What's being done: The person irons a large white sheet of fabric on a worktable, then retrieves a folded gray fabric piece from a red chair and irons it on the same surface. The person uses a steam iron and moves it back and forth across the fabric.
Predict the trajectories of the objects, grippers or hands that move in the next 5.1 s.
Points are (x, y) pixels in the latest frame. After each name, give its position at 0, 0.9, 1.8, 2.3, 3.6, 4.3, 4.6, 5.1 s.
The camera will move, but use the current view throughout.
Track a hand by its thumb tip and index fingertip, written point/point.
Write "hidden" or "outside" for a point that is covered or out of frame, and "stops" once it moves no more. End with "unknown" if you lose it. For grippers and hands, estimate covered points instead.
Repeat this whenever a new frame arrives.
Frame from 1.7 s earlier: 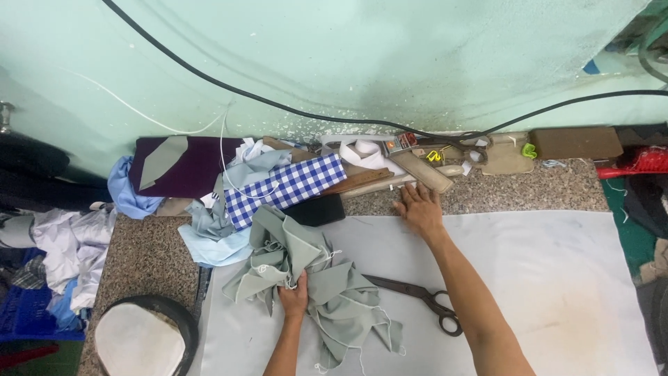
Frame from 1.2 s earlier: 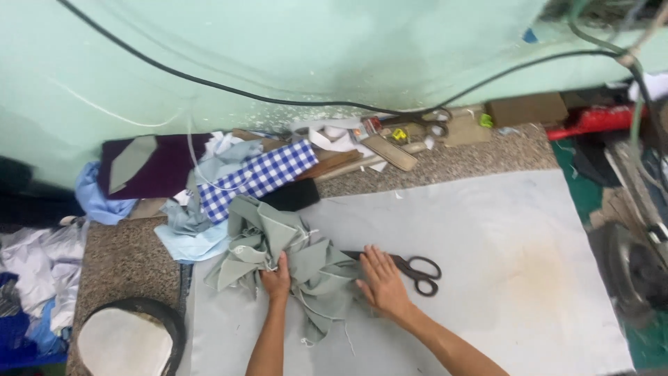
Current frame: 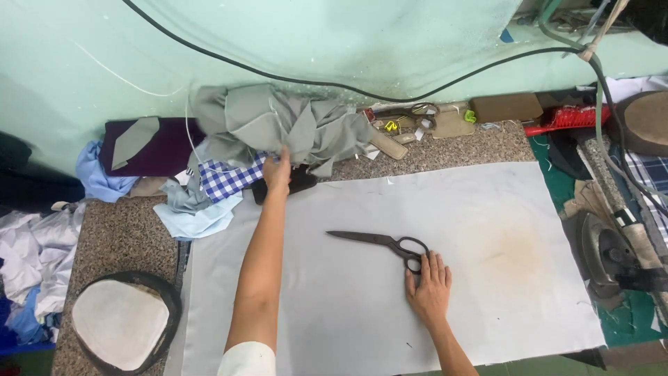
large black scissors: (389, 242) (389, 242) (389, 242) (389, 242) (392, 215) (386, 217) (386, 219) (363, 237)
left hand: (285, 145)/(272, 156) (339, 259)/(323, 234) (513, 284)/(490, 258) (492, 309)/(476, 283) (400, 225)/(385, 205) (393, 218)/(377, 208) (393, 219)/(376, 207) (370, 237)/(352, 222)
right hand: (408, 272)/(424, 255) (407, 272)/(424, 254) (634, 270)/(650, 256) (510, 285)/(510, 266) (480, 273)/(481, 263) (528, 127)/(531, 129) (528, 131)/(535, 125) (545, 135)/(546, 130)

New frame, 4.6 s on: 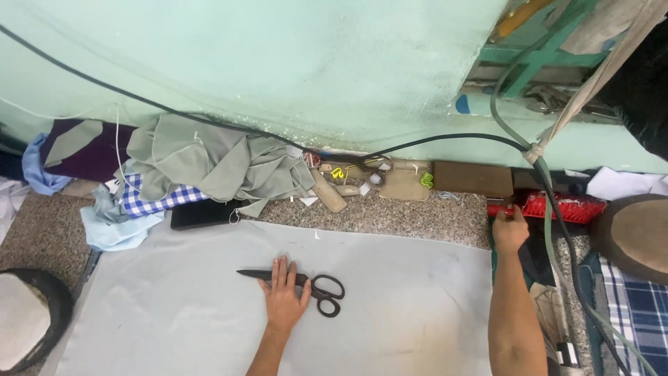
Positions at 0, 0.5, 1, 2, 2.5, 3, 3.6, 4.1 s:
large black scissors: (299, 280) (267, 294) (217, 294) (255, 292) (337, 318) (336, 314) (389, 250) (385, 252)
red hand brush: (553, 208) (571, 211) (332, 236) outside outside (633, 189) stops
steam iron: (564, 366) (564, 366) (564, 366) (564, 366) (564, 366) outside (534, 372) outside
left hand: (308, 281)/(294, 263) (277, 295)/(264, 274) (225, 296)/(219, 273) (265, 303)/(256, 272) (352, 330)/(340, 296) (374, 360)/(345, 323) (422, 324)/(400, 289) outside
right hand: (503, 211)/(515, 205) (516, 223)/(519, 217) (335, 286)/(346, 277) outside outside (571, 362)/(592, 353) (550, 364)/(569, 369) outside

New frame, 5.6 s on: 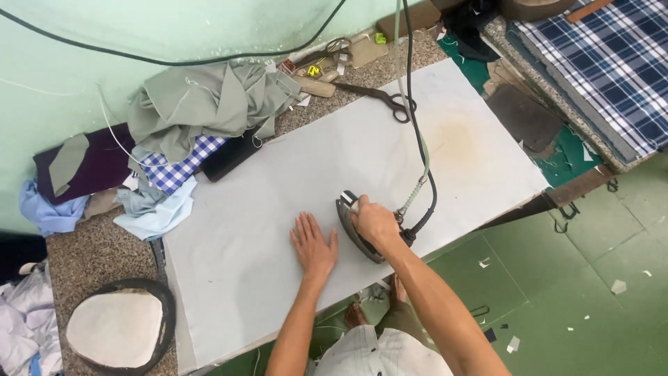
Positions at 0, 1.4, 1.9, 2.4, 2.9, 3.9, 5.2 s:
steam iron: (362, 227) (436, 166) (437, 164) (439, 163) (437, 166) (437, 166) (417, 110)
left hand: (335, 231)/(311, 216) (307, 261)/(276, 270) (307, 264)/(275, 269) (286, 272)/(254, 282) (282, 275)/(253, 283) (373, 215)/(346, 203) (372, 213)/(344, 200)
right hand: (352, 217)/(363, 210) (434, 155)/(437, 145) (435, 153)/(439, 144) (436, 153)/(441, 143) (434, 157)/(440, 146) (432, 161)/(439, 148) (411, 87)/(422, 80)

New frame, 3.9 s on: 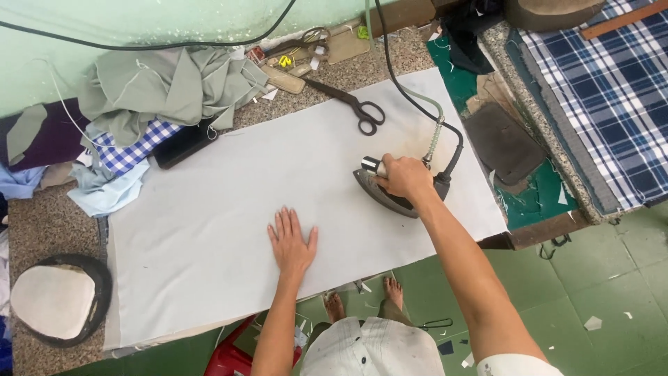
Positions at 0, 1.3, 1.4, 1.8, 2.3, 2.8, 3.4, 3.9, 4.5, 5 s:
steam iron: (390, 188) (385, 117) (384, 115) (398, 136) (418, 157) (418, 158) (420, 159) (420, 159) (420, 158) (417, 164)
left hand: (316, 228)/(293, 212) (315, 227)/(290, 208) (315, 227)/(290, 208) (314, 227)/(293, 211) (317, 226)/(295, 211) (457, 292)/(459, 267) (414, 244)/(397, 241) (414, 245)/(392, 244) (418, 243)/(405, 217) (333, 246)/(310, 232)
right hand: (377, 185)/(390, 172) (377, 98)/(391, 91) (376, 96)/(390, 87) (390, 123)/(401, 113) (402, 145)/(416, 137) (402, 141)/(416, 136) (406, 143)/(417, 134) (405, 143)/(417, 134) (403, 143)/(416, 132) (405, 151)/(418, 135)

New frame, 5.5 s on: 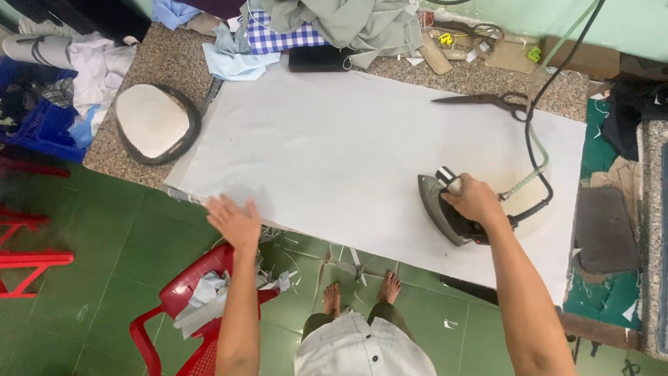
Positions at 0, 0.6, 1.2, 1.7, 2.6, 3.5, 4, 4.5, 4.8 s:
steam iron: (451, 209) (350, 218) (350, 216) (348, 216) (350, 211) (351, 213) (398, 200) (446, 158) (461, 136)
left hand: (251, 201)/(222, 195) (266, 182)/(242, 166) (265, 180)/(243, 167) (264, 181)/(243, 168) (265, 181)/(243, 168) (289, 176)/(268, 159) (379, 194)/(364, 173) stops
right hand: (444, 198)/(459, 183) (337, 212)/(348, 197) (338, 210)/(350, 197) (338, 210)/(352, 198) (343, 204)/(355, 190) (340, 202)/(352, 189) (395, 188)/(407, 186) (443, 142)/(459, 139) (459, 119)/(475, 115)

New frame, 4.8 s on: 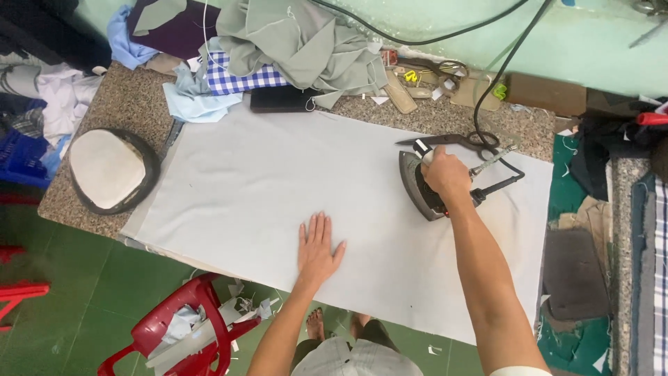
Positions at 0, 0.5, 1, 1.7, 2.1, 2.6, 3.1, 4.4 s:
steam iron: (426, 184) (429, 179) (410, 205) (381, 221) (382, 218) (382, 219) (381, 219) (413, 223)
left hand: (345, 242)/(329, 219) (346, 241)/(330, 217) (350, 230)/(348, 203) (250, 158)/(233, 139) (315, 211)/(311, 185) (315, 211)/(311, 185) (314, 211)/(311, 185) (321, 207)/(311, 184)
right hand: (423, 167)/(440, 162) (422, 159)/(442, 151) (414, 186)/(432, 185) (386, 203)/(407, 204) (384, 201)/(406, 202) (385, 202)/(407, 202) (386, 202)/(407, 203) (414, 210)/(429, 204)

